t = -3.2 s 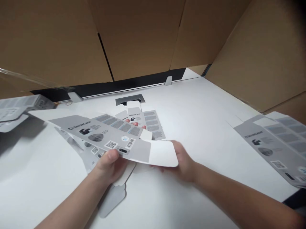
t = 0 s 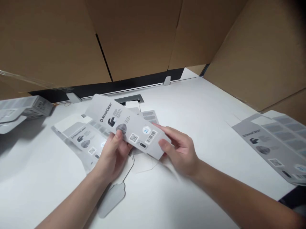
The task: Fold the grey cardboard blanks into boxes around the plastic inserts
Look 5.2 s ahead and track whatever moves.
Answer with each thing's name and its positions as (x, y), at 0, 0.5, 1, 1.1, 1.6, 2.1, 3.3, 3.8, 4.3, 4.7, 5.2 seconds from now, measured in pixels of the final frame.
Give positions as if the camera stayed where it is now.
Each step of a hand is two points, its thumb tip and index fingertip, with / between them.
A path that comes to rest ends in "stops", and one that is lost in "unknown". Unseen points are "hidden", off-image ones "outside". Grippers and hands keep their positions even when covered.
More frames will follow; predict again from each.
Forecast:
grey printed cardboard box blank: (127, 127) (122, 136) (130, 140) (132, 140) (134, 139) (130, 132) (131, 130) (133, 133) (121, 138) (115, 126) (114, 127)
right hand: (158, 141)/(151, 127) (153, 146)/(154, 133) (147, 163)/(153, 161) (147, 161)/(153, 162) (155, 150)/(162, 162) unknown

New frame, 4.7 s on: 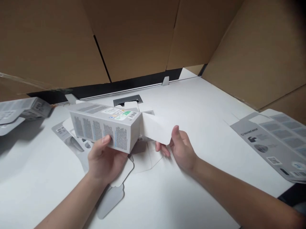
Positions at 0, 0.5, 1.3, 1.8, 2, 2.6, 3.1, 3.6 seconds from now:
grey printed cardboard box blank: (108, 126) (108, 127) (111, 127) (118, 129) (118, 129) (121, 130) stops
left hand: (111, 133)/(117, 118) (115, 135)/(125, 120) (109, 126)/(119, 119) (126, 136)/(134, 127) (127, 136)/(135, 129) (129, 138)/(134, 126) stops
right hand: (176, 126)/(159, 148) (157, 141)/(156, 154) (149, 158)/(154, 118) (143, 159)/(151, 128) (143, 162)/(149, 131) (144, 159)/(149, 128) (141, 162)/(145, 130) (142, 166)/(147, 127)

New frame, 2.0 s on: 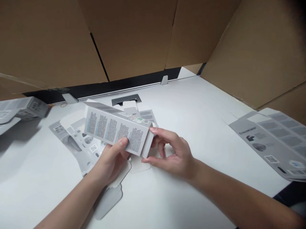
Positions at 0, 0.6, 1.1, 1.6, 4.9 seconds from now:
grey printed cardboard box blank: (119, 129) (121, 130) (120, 132) (120, 132) (257, 139)
left hand: (127, 136)/(136, 128) (130, 138)/(134, 126) (128, 138)/(133, 126) (128, 137)/(133, 126) (131, 149)/(132, 155)
right hand: (144, 162)/(150, 131) (145, 159)/(150, 128) (142, 163)/(145, 130) (143, 166)/(148, 127) (210, 133)/(203, 119)

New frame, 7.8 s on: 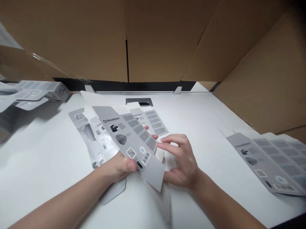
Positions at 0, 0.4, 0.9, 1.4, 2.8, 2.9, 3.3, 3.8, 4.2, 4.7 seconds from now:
grey printed cardboard box blank: (129, 140) (132, 141) (148, 135) (145, 146) (136, 134) (135, 134) (141, 142) (151, 138) (138, 131) (137, 129)
left hand: (135, 163)/(152, 132) (140, 157)/(150, 129) (155, 149)/(152, 133) (147, 135)/(148, 129) unknown
right hand: (153, 166)/(156, 145) (167, 148)/(163, 138) (164, 140)/(157, 141) (155, 150)/(152, 152) (156, 168)/(159, 137) (152, 166)/(156, 138) (156, 153)/(167, 160) (166, 146)/(175, 160) (152, 151)/(160, 144) (169, 140)/(161, 133)

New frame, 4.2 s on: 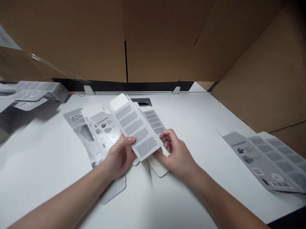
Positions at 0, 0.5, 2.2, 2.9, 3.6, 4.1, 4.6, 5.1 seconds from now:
grey printed cardboard box blank: (136, 130) (135, 129) (136, 134) (125, 126) (126, 126) (131, 128) (135, 131) (136, 130)
left hand: (137, 136)/(142, 121) (144, 139)/(143, 122) (139, 156)/(150, 135) (127, 126)/(138, 121) (129, 128)/(135, 115) (136, 131)/(143, 123) (143, 135)/(152, 129) (145, 137)/(151, 127)
right hand: (151, 150)/(158, 143) (167, 140)/(159, 133) unknown

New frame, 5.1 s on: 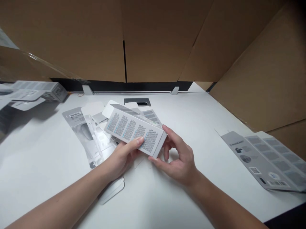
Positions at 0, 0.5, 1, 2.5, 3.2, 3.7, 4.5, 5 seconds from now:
grey printed cardboard box blank: (135, 130) (135, 131) (137, 134) (227, 145) (274, 156) (274, 162) stops
grey printed cardboard box blank: (106, 135) (106, 135) (106, 135) (106, 135) (106, 135) (106, 135) (125, 118) (140, 118)
left hand: (144, 137)/(150, 127) (143, 136)/(152, 130) (145, 144)/(149, 131) (157, 147)/(152, 136) (155, 150)/(152, 140) (159, 163)/(156, 156) (163, 169)/(158, 169) (134, 138)/(138, 130)
right hand: (150, 158)/(161, 127) (151, 163)/(160, 128) (154, 158)/(162, 133) (226, 155)/(233, 137) (274, 160)/(289, 162) (198, 135)/(197, 129) (149, 129)/(154, 121) (161, 129)/(161, 118)

